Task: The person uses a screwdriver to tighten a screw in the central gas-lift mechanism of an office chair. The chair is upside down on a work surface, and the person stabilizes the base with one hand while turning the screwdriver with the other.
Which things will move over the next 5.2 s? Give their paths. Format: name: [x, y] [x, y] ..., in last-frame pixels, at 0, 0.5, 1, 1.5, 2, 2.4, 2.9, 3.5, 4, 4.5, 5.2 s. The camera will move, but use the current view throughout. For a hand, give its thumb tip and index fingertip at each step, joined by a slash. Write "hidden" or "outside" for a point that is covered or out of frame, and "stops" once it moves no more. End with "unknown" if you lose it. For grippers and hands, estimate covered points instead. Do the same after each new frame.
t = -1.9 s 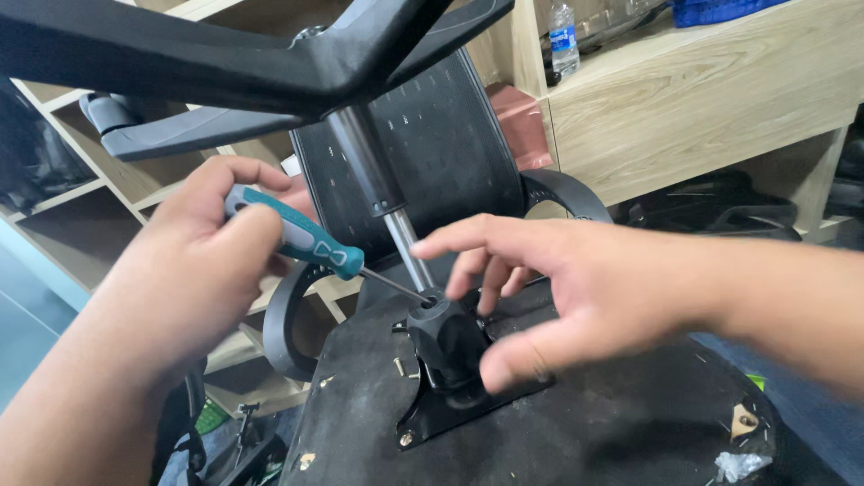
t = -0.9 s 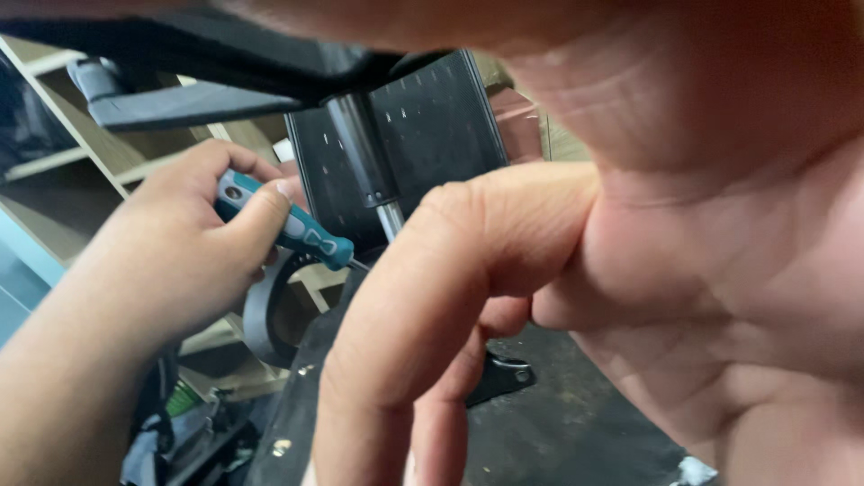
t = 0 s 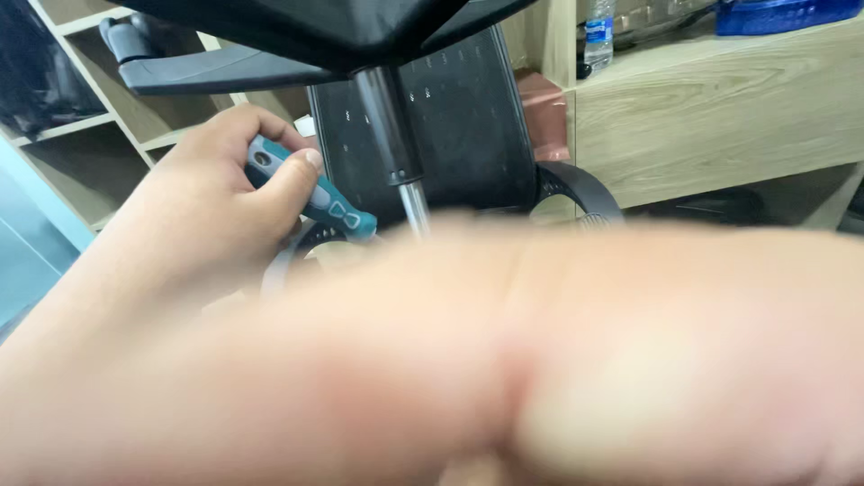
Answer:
teal and grey screwdriver: [332, 205] [328, 216] [329, 210] [332, 210] [335, 210] [333, 209] [340, 203] [329, 222] [329, 218] [328, 229] [338, 211]
left hand: [312, 167]/[295, 161] [287, 178]/[290, 162] [294, 168]/[295, 142] [296, 180]/[299, 148] [297, 179]/[296, 146] [296, 183]/[294, 151] [305, 176]/[301, 142] [298, 155]/[289, 179] [294, 169]/[279, 189] [294, 174]/[283, 205] [317, 153]/[329, 151]
right hand: [443, 469]/[458, 430] [472, 259]/[498, 292] [504, 341]/[501, 309] [500, 354]/[500, 326] outside outside outside [515, 468]/[539, 450] [517, 414]/[530, 396] [504, 366]/[522, 371] [510, 363]/[524, 364]

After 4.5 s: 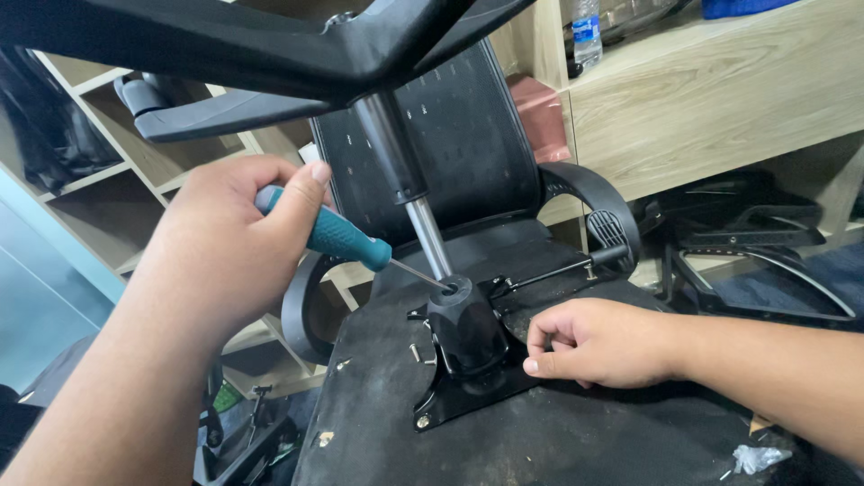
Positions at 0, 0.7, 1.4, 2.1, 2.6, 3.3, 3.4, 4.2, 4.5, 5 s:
teal and grey screwdriver: [348, 242] [358, 224] [362, 224] [356, 234] [358, 233] [359, 231] [358, 232] [361, 235] [357, 232] [359, 227]
left hand: [315, 190]/[305, 220] [338, 169]/[348, 166] [345, 192]/[344, 164] [321, 184]/[308, 212] [326, 184]/[328, 194] [329, 187]/[317, 206] [323, 191]/[320, 207] [332, 189]/[328, 206] [311, 192]/[329, 162] [330, 192]/[324, 169]

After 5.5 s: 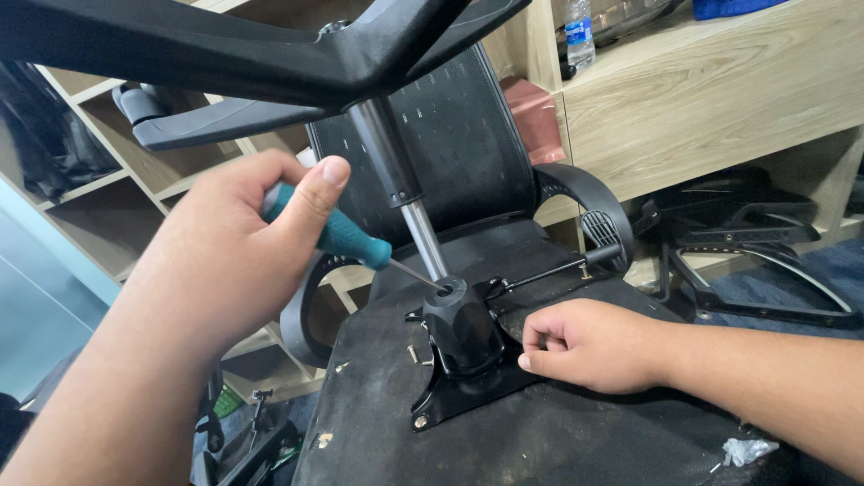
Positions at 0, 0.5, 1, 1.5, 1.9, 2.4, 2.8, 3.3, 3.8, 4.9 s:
left hand: [321, 198]/[308, 226] [316, 205]/[315, 217] [325, 198]/[331, 193] [318, 203]/[322, 187] [316, 207]/[325, 188] [318, 201]/[325, 188] [331, 199]/[332, 162] [313, 191]/[334, 174] [310, 190]/[320, 208] [322, 197]/[324, 179]

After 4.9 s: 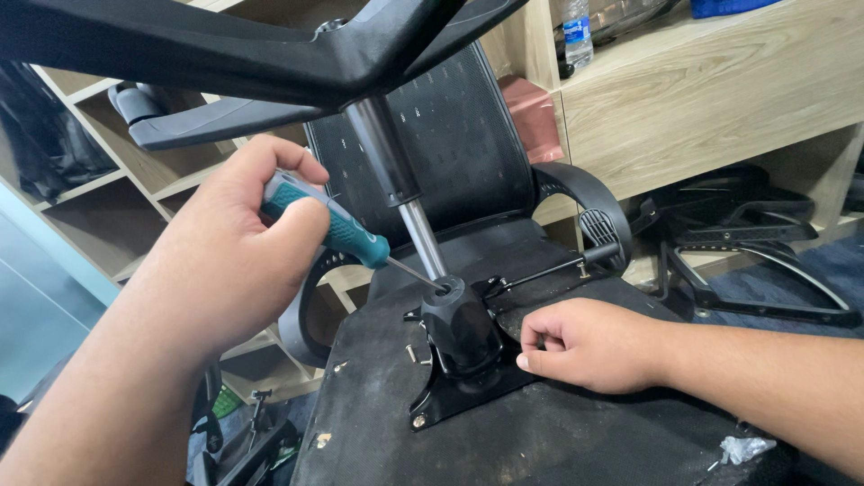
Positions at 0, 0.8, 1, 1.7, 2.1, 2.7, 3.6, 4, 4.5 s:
left hand: [318, 198]/[321, 180] [331, 203]/[318, 209] [326, 213]/[344, 170] [325, 199]/[313, 212] [337, 192]/[322, 210] [322, 202]/[321, 208] [320, 196]/[302, 237] [325, 199]/[315, 215] [303, 204]/[296, 240]

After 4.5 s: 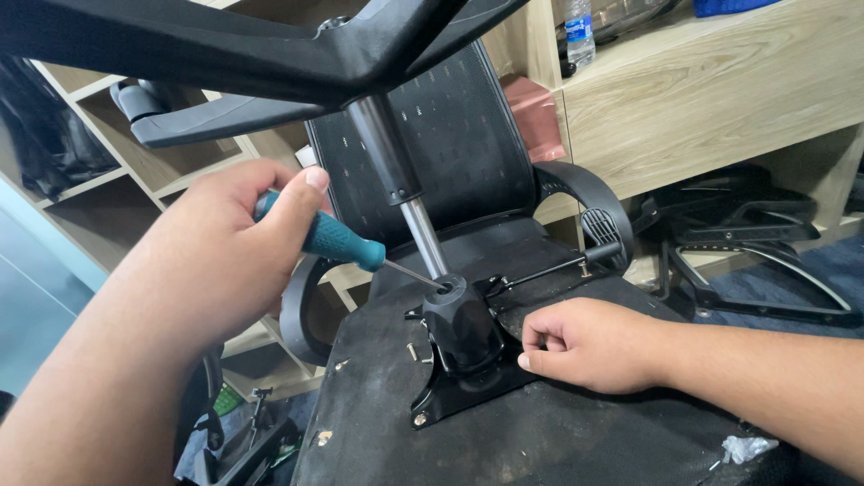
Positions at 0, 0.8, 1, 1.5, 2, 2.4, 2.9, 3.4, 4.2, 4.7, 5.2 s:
teal and grey screwdriver: [343, 243] [347, 236] [347, 237] [349, 232] [349, 236] [351, 232] [355, 229] stops
left hand: [305, 201]/[298, 237] [310, 202]/[320, 187] [309, 208]/[315, 196] [315, 201]/[319, 182] [322, 194]/[330, 180] [328, 216]/[329, 179] [336, 224]/[340, 186] [346, 219]/[348, 181] [343, 179]/[344, 188] [335, 190]/[323, 202] [336, 197]/[331, 181]

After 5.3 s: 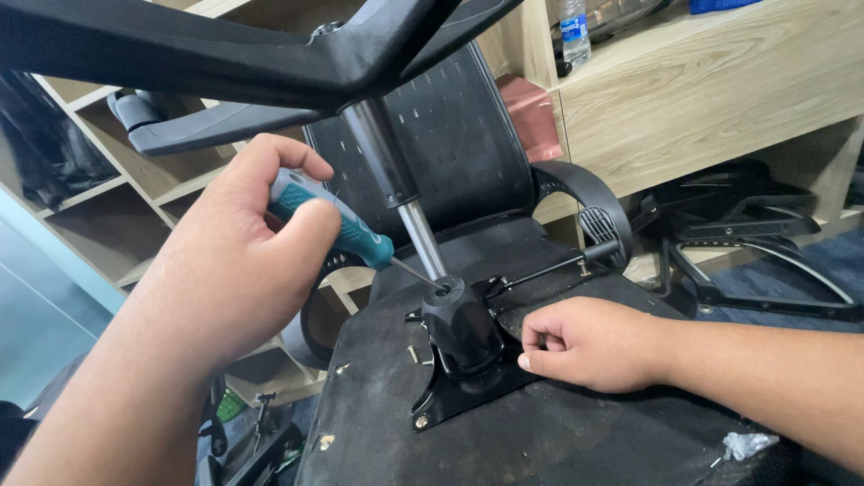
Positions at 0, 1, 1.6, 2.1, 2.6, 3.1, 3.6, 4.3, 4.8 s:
left hand: [333, 203]/[323, 187] [324, 207]/[313, 229] [327, 201]/[334, 165] [340, 181]/[335, 186] [320, 195]/[318, 210] [321, 201]/[331, 186] [319, 211]/[329, 195] [314, 216]/[321, 219] [323, 227]/[322, 201]

